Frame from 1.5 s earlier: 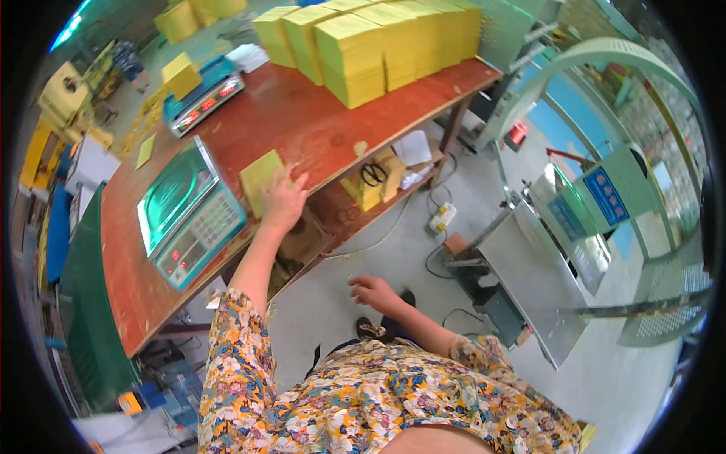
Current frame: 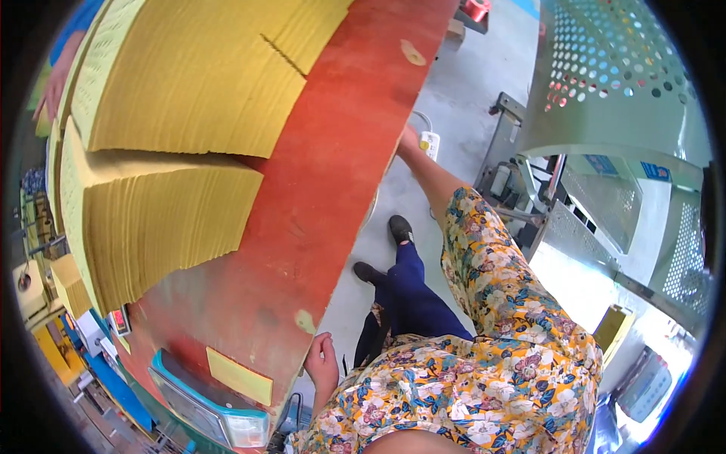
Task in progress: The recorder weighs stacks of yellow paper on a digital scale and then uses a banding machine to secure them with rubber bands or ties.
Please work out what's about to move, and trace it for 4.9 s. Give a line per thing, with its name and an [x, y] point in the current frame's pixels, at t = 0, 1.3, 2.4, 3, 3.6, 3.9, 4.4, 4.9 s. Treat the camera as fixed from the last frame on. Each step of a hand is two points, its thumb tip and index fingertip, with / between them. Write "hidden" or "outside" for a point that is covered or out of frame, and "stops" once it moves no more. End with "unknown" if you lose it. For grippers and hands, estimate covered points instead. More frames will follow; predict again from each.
small stack of white paper: hidden [320, 321] [194, 418] stops
white paper sheet: hidden hidden [161, 392] [149, 392] [200, 279] [190, 360] stops
white paper sheet: hidden hidden hidden [185, 411] [202, 414] [203, 407] [210, 415] [194, 378]
white paper sheet: hidden hidden hidden hidden [193, 425] [191, 420] [189, 413] [187, 405]
left hand: [327, 340]/[327, 335] [312, 381]/[314, 364] [195, 421]/[191, 417] [192, 421]/[192, 409] [208, 427]/[208, 418] [206, 419]/[209, 411] [212, 431]/[219, 425] [190, 415]/[200, 415]
right hand: [378, 132]/[383, 121] [354, 338]/[347, 334] [172, 387]/[183, 382] [170, 389]/[174, 385] [218, 281]/[204, 254] [190, 366]/[185, 349] [200, 403]/[209, 400] [180, 369]/[185, 367]

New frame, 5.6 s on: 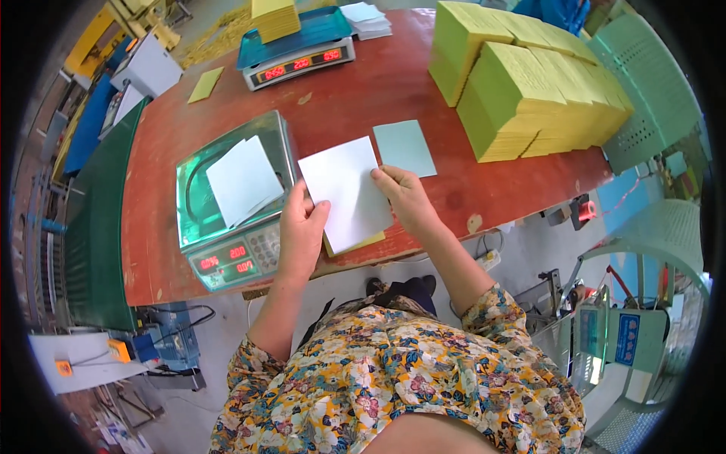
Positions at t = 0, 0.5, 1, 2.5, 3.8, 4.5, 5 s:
white paper sheet: [404, 149] [441, 197] [462, 207] [500, 209] [506, 200] stops
white paper sheet: [346, 193] [391, 219] [430, 213] [442, 96] [499, 69] [511, 87] [514, 88]
left hand: [329, 202]/[316, 176] [365, 221]/[354, 191] [406, 207]/[407, 168] [429, 111]/[406, 83] [515, 37]/[513, 40] [524, 56]/[526, 58] [524, 54]/[527, 55]
right hand: [372, 176]/[367, 183] [441, 246]/[451, 221] [463, 234]/[458, 235] [516, 233]/[511, 231] [515, 223]/[512, 220] stops

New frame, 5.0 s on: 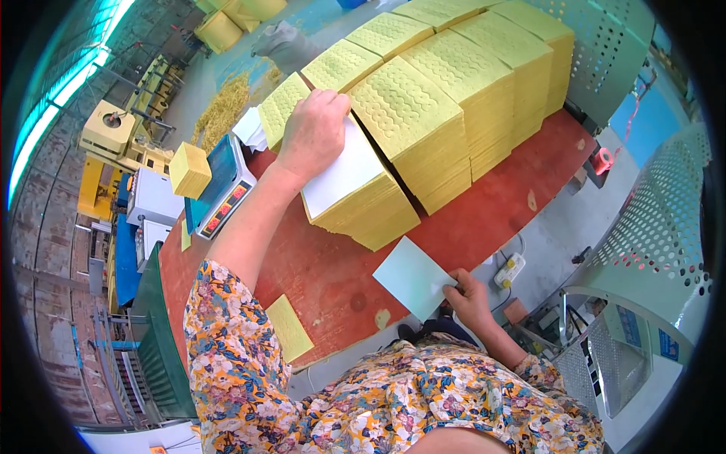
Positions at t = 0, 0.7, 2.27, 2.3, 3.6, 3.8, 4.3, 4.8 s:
thick stack of yellow paper: [363, 195] [366, 198] [330, 316] [329, 313] [361, 291] [361, 293] [366, 294] [362, 286]
white paper sheet: [413, 278] [413, 278] [422, 356] [421, 355] [430, 288] [431, 288] [418, 263] [403, 235]
white paper sheet: [343, 173] [355, 170] [285, 335] [282, 337] hidden hidden hidden hidden
left hand: [334, 119]/[340, 113] [347, 152]/[343, 123] [285, 330]/[283, 285] [278, 330]/[273, 285] [310, 322]/[299, 297] [276, 316]/[289, 296] [283, 311]/[296, 299] [289, 293]/[307, 289]
right hand: [446, 288]/[443, 283] [449, 288]/[448, 285] [425, 331]/[418, 323] [428, 328]/[421, 318] [435, 294]/[432, 272] [438, 293]/[426, 274] [429, 285]/[419, 275] [415, 271]/[406, 260]

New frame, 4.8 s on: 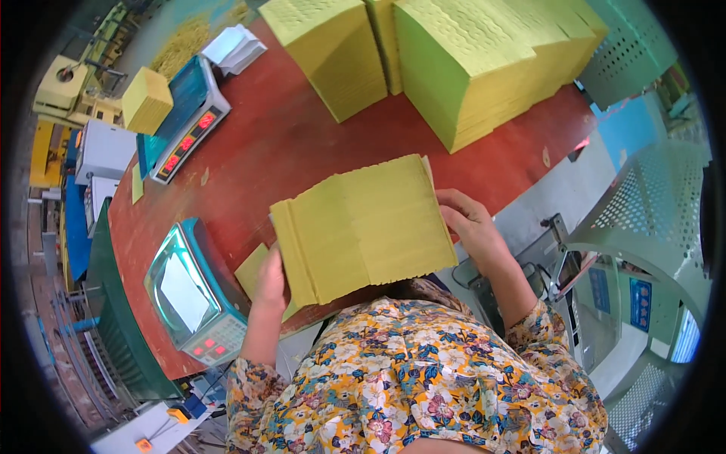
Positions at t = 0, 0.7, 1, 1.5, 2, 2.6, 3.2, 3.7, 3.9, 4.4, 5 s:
thick stack of yellow paper: [363, 230] [360, 183] [366, 181] [506, 337] [568, 365] [569, 373] [568, 373] [573, 388] [567, 377] [572, 377] [554, 381]
white paper sheet: [428, 171] [448, 178] [457, 181] hidden hidden hidden hidden hidden hidden hidden hidden
left hand: [275, 241]/[295, 234] [268, 218]/[274, 195] [310, 217]/[312, 199] [449, 306]/[467, 287] [542, 352]/[537, 348] [558, 345]/[561, 337] [565, 361]/[569, 350] [564, 365]/[569, 354] [564, 361]/[567, 349] [564, 356]/[564, 347] [553, 352]/[547, 349]
right hand: [440, 213]/[427, 201] [444, 172]/[439, 150] [447, 186]/[438, 161] [529, 377]/[540, 358] [571, 393]/[575, 383] [567, 407]/[567, 402] [590, 392]/[612, 383] [580, 382]/[597, 372] [583, 406]/[599, 401] [557, 406]/[566, 399] [562, 400]/[572, 390]

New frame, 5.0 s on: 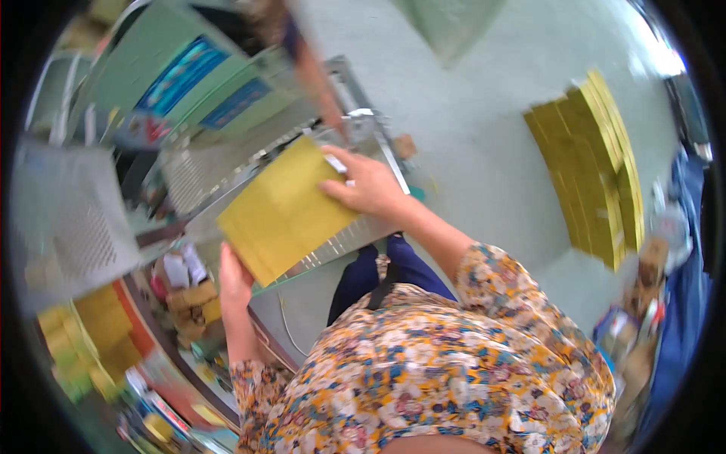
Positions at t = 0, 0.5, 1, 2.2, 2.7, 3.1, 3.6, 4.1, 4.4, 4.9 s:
thick stack of yellow paper: [289, 210] [288, 209] [264, 158] [271, 149] [268, 154] [268, 202] [271, 198] [263, 226] [270, 217] [284, 220]
left hand: [224, 244]/[245, 231] [232, 240]/[247, 221] [214, 181]/[231, 163] [234, 176]/[239, 159] [231, 178]/[235, 162] [236, 236]/[244, 217] [251, 212]/[248, 189] [245, 266]/[231, 245] [229, 242]/[238, 240] [229, 233]/[247, 222]
right hand: [326, 187]/[330, 149] [329, 173]/[321, 154] [307, 124]/[307, 102] [306, 123]/[309, 107] [306, 125]/[309, 105] [302, 175]/[299, 169] [290, 186]/[292, 175] [298, 186]/[299, 172] [317, 174]/[314, 169] [328, 169]/[326, 175]

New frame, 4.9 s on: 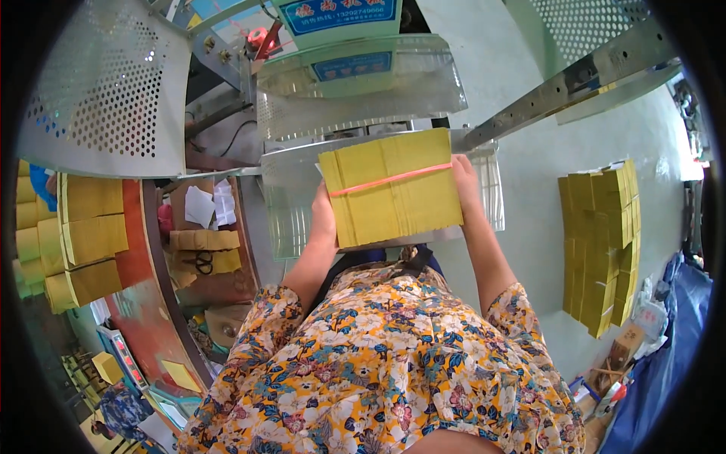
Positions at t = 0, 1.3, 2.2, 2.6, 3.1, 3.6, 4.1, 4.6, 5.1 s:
thick stack of yellow paper: [391, 186] [375, 188] [398, 196] [373, 179] [502, 262] [570, 277] [600, 270] [593, 262] [594, 262]
left hand: [328, 176]/[349, 174] [324, 189]/[335, 178] [332, 177]/[351, 177] [346, 181]/[354, 172] [532, 258]/[531, 255] [613, 267]/[605, 268] [628, 263]/[624, 253] [617, 251]/[616, 240] [620, 256]/[622, 242]
right hand: [450, 157]/[441, 162] [445, 177]/[440, 181] [458, 185]/[454, 182] [457, 196]/[446, 192] [544, 304]/[540, 294] [592, 315]/[591, 306] [619, 295]/[618, 289] [614, 280]/[610, 275] [612, 278]/[607, 275]

